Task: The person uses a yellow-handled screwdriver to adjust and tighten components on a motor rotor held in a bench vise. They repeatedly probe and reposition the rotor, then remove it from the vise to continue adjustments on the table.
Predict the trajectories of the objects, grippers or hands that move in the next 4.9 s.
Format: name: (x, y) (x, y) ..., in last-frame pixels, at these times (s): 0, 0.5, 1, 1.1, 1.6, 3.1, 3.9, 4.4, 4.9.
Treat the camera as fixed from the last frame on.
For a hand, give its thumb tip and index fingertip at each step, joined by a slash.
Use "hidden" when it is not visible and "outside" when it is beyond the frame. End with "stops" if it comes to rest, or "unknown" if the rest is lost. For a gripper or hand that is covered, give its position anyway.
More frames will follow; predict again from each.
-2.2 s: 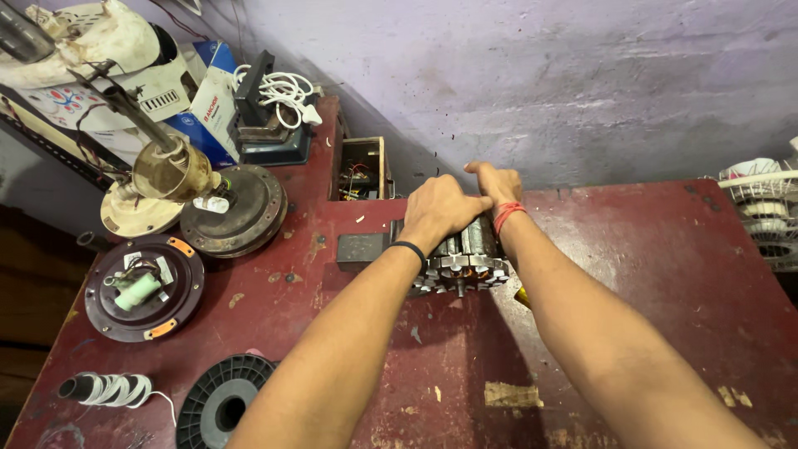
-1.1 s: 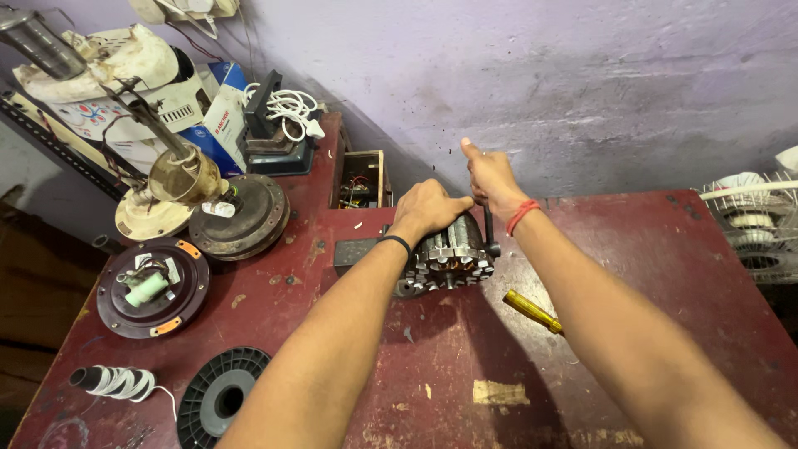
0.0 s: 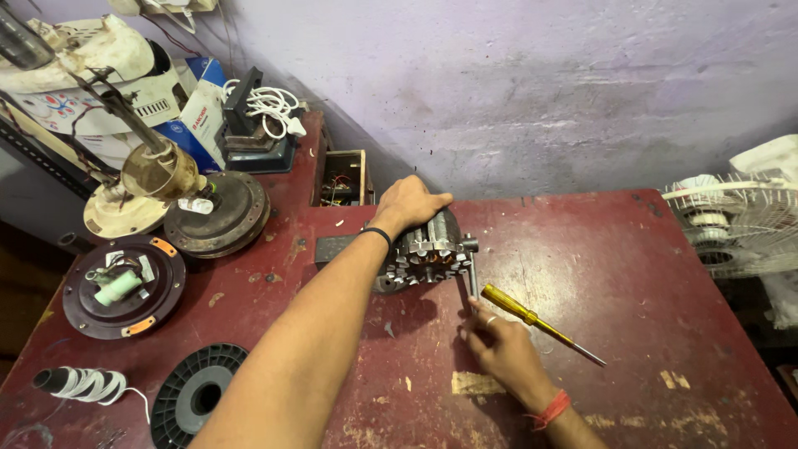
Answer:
steel bench vise handle: (474, 274) (474, 285) (470, 256) (471, 255) (470, 258) (473, 270) (470, 263) (464, 223) (473, 254)
right hand: (468, 336)/(465, 328) (482, 326)/(478, 308) (471, 303)/(466, 278) (469, 300)/(467, 276) (474, 305)/(472, 274) (473, 333)/(468, 322) (477, 269)/(477, 261) (455, 195)/(457, 202) (483, 256)/(472, 251)

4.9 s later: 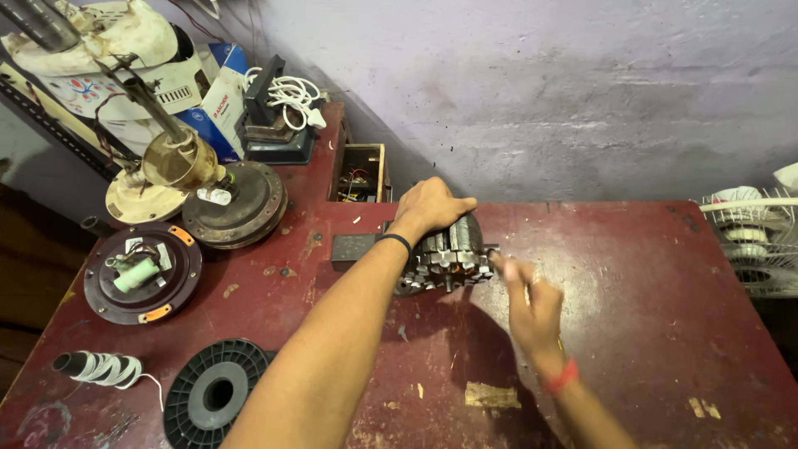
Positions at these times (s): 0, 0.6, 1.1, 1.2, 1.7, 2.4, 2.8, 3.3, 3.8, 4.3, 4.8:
round slotted motor rotor: (446, 271) (446, 271) (442, 293) (444, 307) (430, 337) (440, 353) stops
yellow-handled screwdriver: (575, 356) (575, 356) (575, 356) (575, 356) (575, 356) (545, 352) (549, 370) (520, 440) (513, 428) (528, 422) (533, 423)
steel bench vise handle: (499, 262) (494, 268) (491, 288) stops
left hand: (474, 202)/(446, 215) (474, 203)/(446, 214) (473, 202)/(448, 213) (472, 202)/(447, 216) (416, 258)/(400, 237) (424, 393)/(397, 336) (448, 405)/(436, 353) (445, 405)/(438, 365) (447, 403)/(440, 363) (446, 394)/(425, 330) (448, 400)/(425, 328)
right hand: (508, 264)/(496, 256) (494, 319)/(497, 290) (467, 309)/(460, 282) (471, 319)/(456, 296) (438, 368)/(440, 350) (566, 374)/(581, 350) (555, 393)/(553, 381) (482, 386)/(484, 375) (482, 383)/(481, 373) (489, 374)/(487, 365) (489, 377)/(487, 368)

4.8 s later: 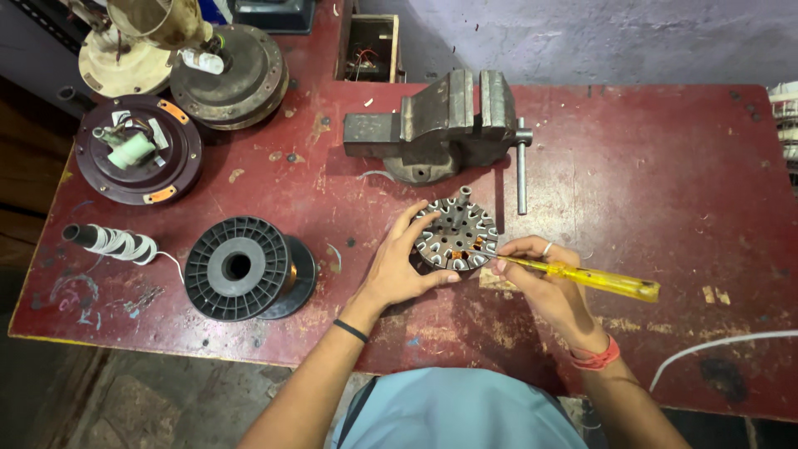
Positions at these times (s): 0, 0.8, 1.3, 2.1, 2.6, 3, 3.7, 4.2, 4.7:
yellow-handled screwdriver: (574, 274) (576, 247) (575, 246) (565, 230) (558, 256) (557, 234) (567, 242) (556, 292) (560, 249)
left hand: (457, 281)/(437, 214) (456, 276)/(435, 210) (462, 280)/(439, 213) (462, 279)/(442, 220) (462, 278)/(442, 222) (462, 279)/(442, 224) (454, 257)/(443, 224) stops

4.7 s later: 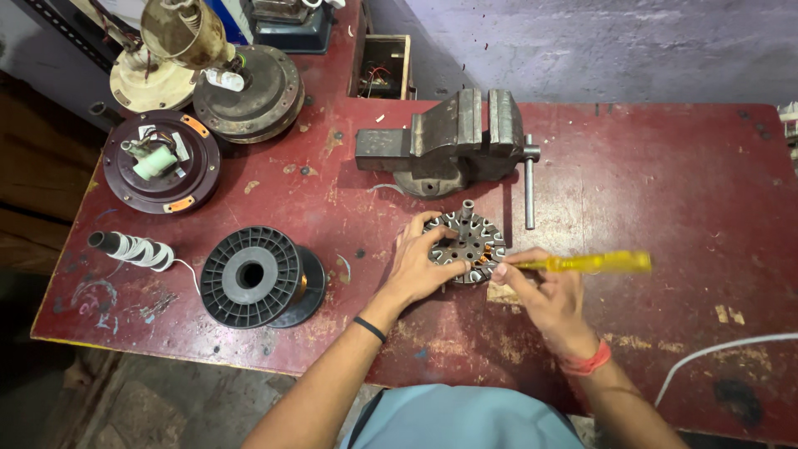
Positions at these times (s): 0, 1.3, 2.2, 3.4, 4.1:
yellow-handled screwdriver: (571, 263) (577, 302) (568, 310) (577, 307) (570, 314)
right hand: (506, 269)/(504, 264) (514, 289)/(511, 283) (515, 294)/(511, 287) (518, 288)/(516, 281) (511, 290)/(509, 283)

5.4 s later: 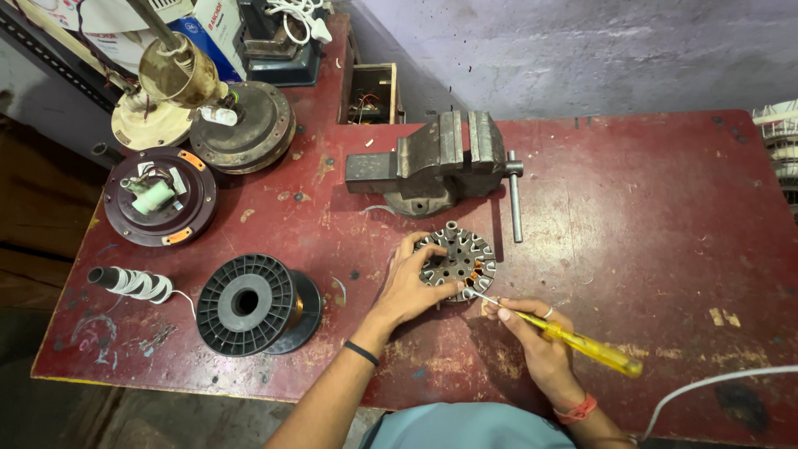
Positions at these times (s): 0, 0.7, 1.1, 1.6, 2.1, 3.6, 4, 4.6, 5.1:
yellow-handled screwdriver: (557, 332) (556, 335) (546, 250) (573, 288) (571, 314) (564, 270) (532, 236) (573, 290) (559, 302)
right hand: (505, 315)/(501, 303) (500, 311)/(498, 300) (494, 275)/(493, 274) (508, 286)/(505, 283) (509, 301)/(506, 294) (503, 278)/(500, 272) (495, 266)/(492, 266) (512, 291)/(510, 283) (495, 292)/(493, 283)

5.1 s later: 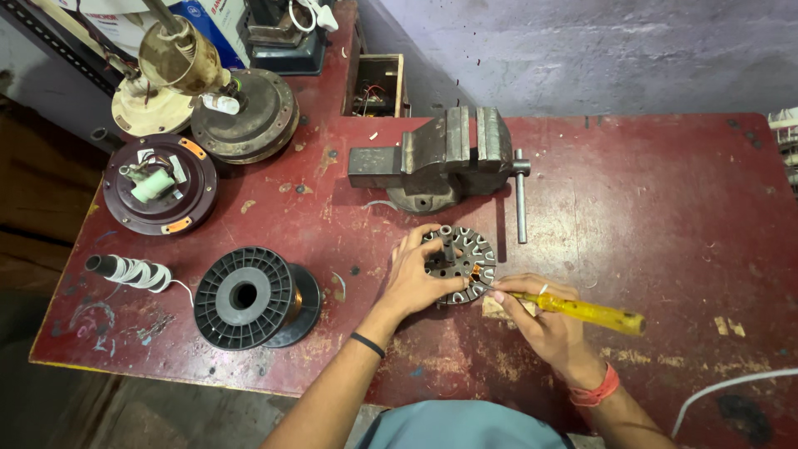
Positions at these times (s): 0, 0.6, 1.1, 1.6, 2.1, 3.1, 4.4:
yellow-handled screwdriver: (564, 307) (589, 260) (574, 275) (516, 230) (575, 261) (575, 270) (559, 326)
left hand: (462, 285)/(455, 256) (460, 289)/(455, 258) (462, 289)/(456, 259) (461, 289)/(455, 259) (464, 289)/(456, 259) (464, 290)/(456, 258) (456, 258)/(452, 242)
right hand: (498, 294)/(497, 285) (525, 271)/(520, 266) (514, 277)/(509, 273) (495, 261)/(488, 257) (515, 270)/(509, 263) (517, 271)/(514, 265) (497, 293)/(499, 284)

